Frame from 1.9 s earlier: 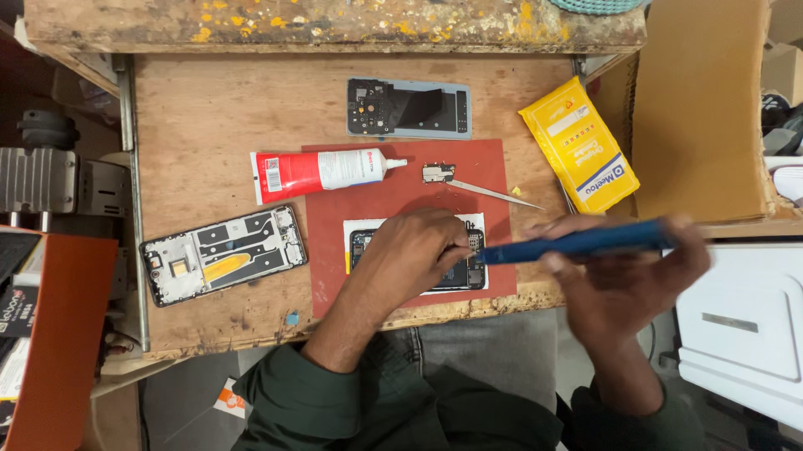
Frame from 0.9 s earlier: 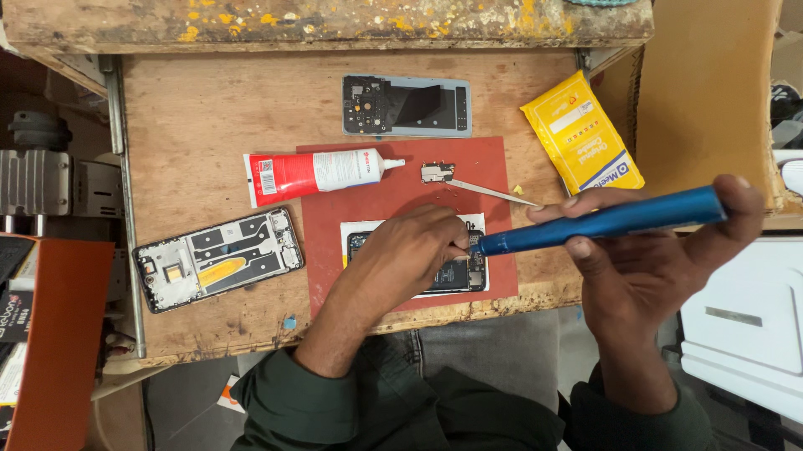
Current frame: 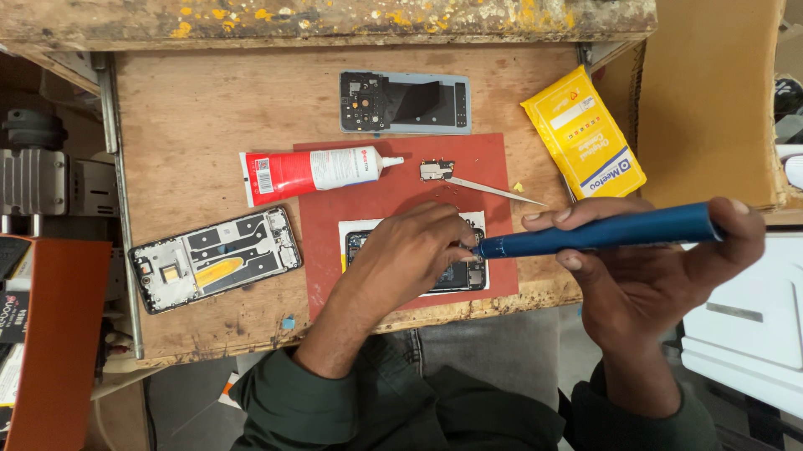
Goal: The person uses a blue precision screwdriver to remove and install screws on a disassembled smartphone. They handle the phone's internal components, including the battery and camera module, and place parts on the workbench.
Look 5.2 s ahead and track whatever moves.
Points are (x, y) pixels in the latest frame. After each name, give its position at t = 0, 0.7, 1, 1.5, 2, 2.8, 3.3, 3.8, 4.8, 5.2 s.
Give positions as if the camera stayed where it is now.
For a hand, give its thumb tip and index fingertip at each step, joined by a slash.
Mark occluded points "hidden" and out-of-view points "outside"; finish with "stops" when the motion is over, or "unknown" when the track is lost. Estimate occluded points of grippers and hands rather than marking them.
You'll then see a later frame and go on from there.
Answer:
blue precision screwdriver: (597, 236) (584, 219) (581, 215) (557, 224) (551, 226) (545, 239) (670, 247) (654, 253) (595, 274) (570, 281)
left hand: (469, 257)/(463, 241) (445, 263)/(438, 226) (444, 263)/(436, 226) (444, 265)/(436, 229) (444, 264)/(434, 229) (421, 214)/(434, 198) (458, 216)/(448, 219) (491, 276)/(471, 263) (452, 238)/(437, 230) (443, 255)/(425, 243)
right hand: (562, 239)/(692, 212) (556, 223)/(662, 194) (556, 217)/(661, 194) (530, 226)/(620, 201) (523, 229)/(608, 204) (520, 248)/(589, 215) (652, 243)/(732, 218) (612, 261)/(755, 237) (565, 285)/(672, 248) (548, 293)/(635, 256)

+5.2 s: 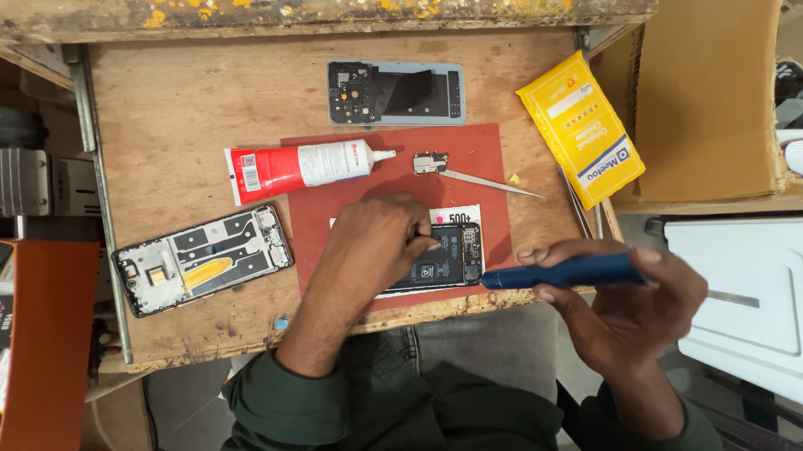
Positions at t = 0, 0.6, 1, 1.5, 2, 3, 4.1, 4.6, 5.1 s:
blue precision screwdriver: (565, 273) (566, 294) (566, 295) (602, 232) (535, 236) (559, 224) stops
black phone battery: (430, 258) (430, 258) (430, 258) (430, 258) (430, 258) (430, 258) (430, 258) (428, 282) (426, 279)
left hand: (435, 247)/(416, 235) (432, 244)/(414, 240) (434, 244)/(416, 240) (446, 237)/(429, 228) (361, 326)/(352, 278) (365, 358)/(345, 286) (378, 359)/(367, 288) (372, 340)/(366, 284) (351, 325)/(357, 277)
right hand: (542, 285)/(632, 247) (535, 302)/(617, 278) (532, 304)/(610, 280) (580, 234)/(675, 155) (510, 227)/(505, 192) (393, 270)/(370, 253) (426, 247)/(415, 244) (414, 233)/(412, 226) (412, 251)/(409, 242)

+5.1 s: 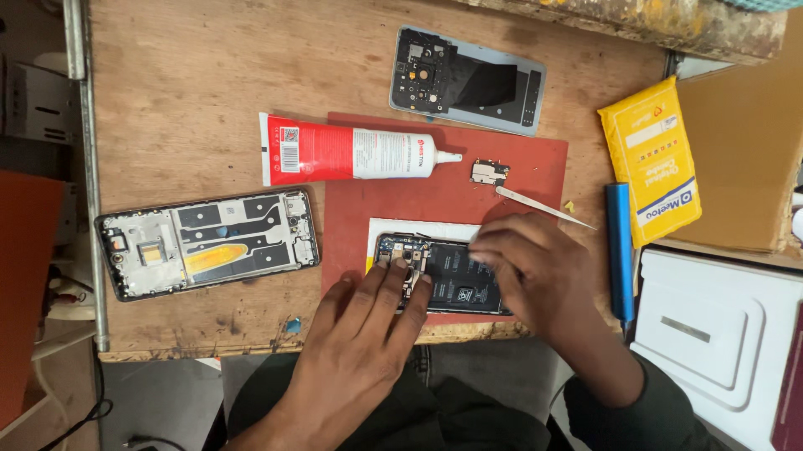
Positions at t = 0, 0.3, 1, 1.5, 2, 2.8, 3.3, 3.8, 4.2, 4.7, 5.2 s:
black phone battery: (463, 278) (469, 282) (497, 306) (476, 321) (466, 308) (458, 320) (452, 337) (439, 332) (430, 336) (419, 337) (423, 347)
left hand: (399, 330)/(416, 280) (419, 331)/(409, 280) (466, 365)/(444, 282) (490, 351)/(492, 335) (486, 348)/(484, 331) (484, 349)/(476, 339) (473, 368)/(473, 343) (472, 361)/(462, 339) (474, 365)/(456, 349) (454, 355)/(419, 361) (454, 363)/(451, 346)
right hand: (478, 258)/(479, 248) (499, 254)/(492, 253) (566, 297)/(558, 287) (516, 350)/(508, 332) (508, 353)/(524, 306) (528, 319)/(515, 307) (527, 330)/(512, 332) (504, 359)/(488, 336) (497, 332)/(483, 322) (472, 384)/(472, 340) (487, 354)/(486, 345)

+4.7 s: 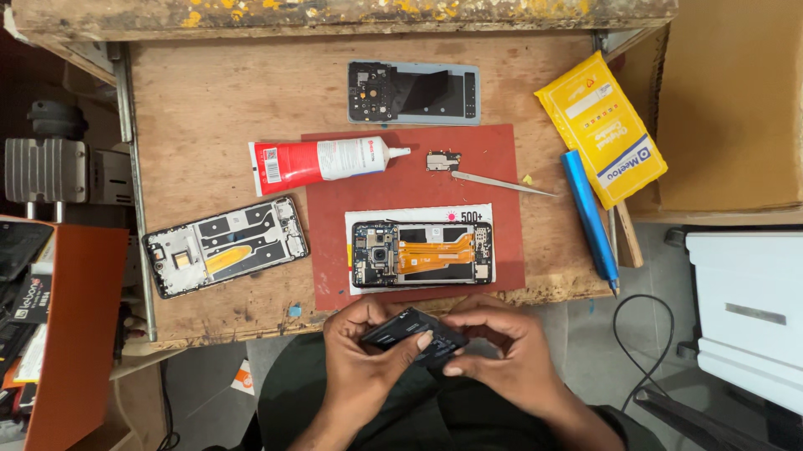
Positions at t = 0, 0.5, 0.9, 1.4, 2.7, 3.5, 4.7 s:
black phone battery: (417, 337) (419, 344) (432, 351) (432, 339) (450, 347) (457, 325) (461, 253)
left hand: (427, 334)/(394, 340) (425, 339)/(416, 321) (427, 347)/(416, 343) (432, 357)/(424, 325) (445, 326)/(442, 324) (438, 332)/(433, 330) (391, 290)/(385, 249)
right hand: (451, 363)/(447, 322) (461, 333)/(453, 321) (472, 336)/(454, 320) (459, 346)/(459, 330) (455, 343)/(464, 337) (471, 327)/(466, 313) (461, 244)/(442, 214)

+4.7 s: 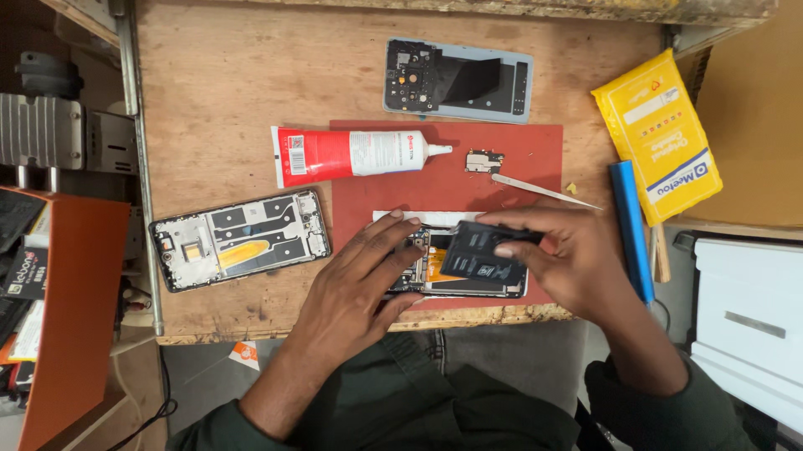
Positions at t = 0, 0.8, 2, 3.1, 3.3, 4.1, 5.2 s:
black phone battery: (487, 254) (465, 267) stops
black motherboard cover with graphite flap: (443, 78) (443, 78) (443, 78) (443, 78) (443, 78) (443, 78) (468, 182)
left hand: (421, 299)/(418, 255) (420, 301)/(422, 253) (412, 310)/(443, 265) (447, 365)/(444, 289) (443, 365)/(441, 291) (363, 212)/(359, 132) (432, 212)/(409, 121)
right hand: (498, 253)/(480, 219) (480, 268)/(458, 233) (500, 247)/(502, 231) (451, 275)/(432, 244) (451, 272)/(442, 253) (526, 119)/(521, 88) (537, 161)/(519, 149)

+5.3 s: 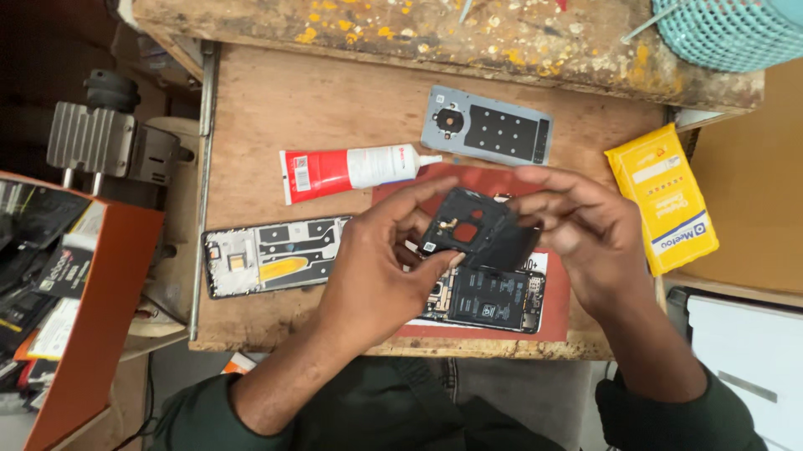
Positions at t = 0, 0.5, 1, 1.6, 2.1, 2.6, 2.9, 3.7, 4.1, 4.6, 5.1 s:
black motherboard cover with graphite flap: (481, 231) (456, 285) (450, 295) (453, 295) (445, 326) (471, 301) (464, 308) (462, 302) (457, 305) (434, 319) (450, 325)
left hand: (457, 260)/(451, 183) (371, 322)/(360, 265) (417, 334)/(415, 253) (415, 333)/(405, 273) (383, 345)/(377, 339) (316, 301)/(306, 286) (425, 349)/(426, 339) (374, 339)/(365, 351) (371, 326)/(370, 331) (395, 332)/(393, 336) (370, 339)/(366, 343)
right hand: (541, 230)/(522, 186) (457, 291)/(453, 252) (443, 300)/(442, 260) (442, 295)/(451, 266) (445, 316)/(452, 289) (475, 296)/(481, 270) (469, 303)/(479, 277) (474, 299)/(490, 287) (471, 303)/(490, 289) (450, 321)/(474, 310) (466, 322)/(484, 307)

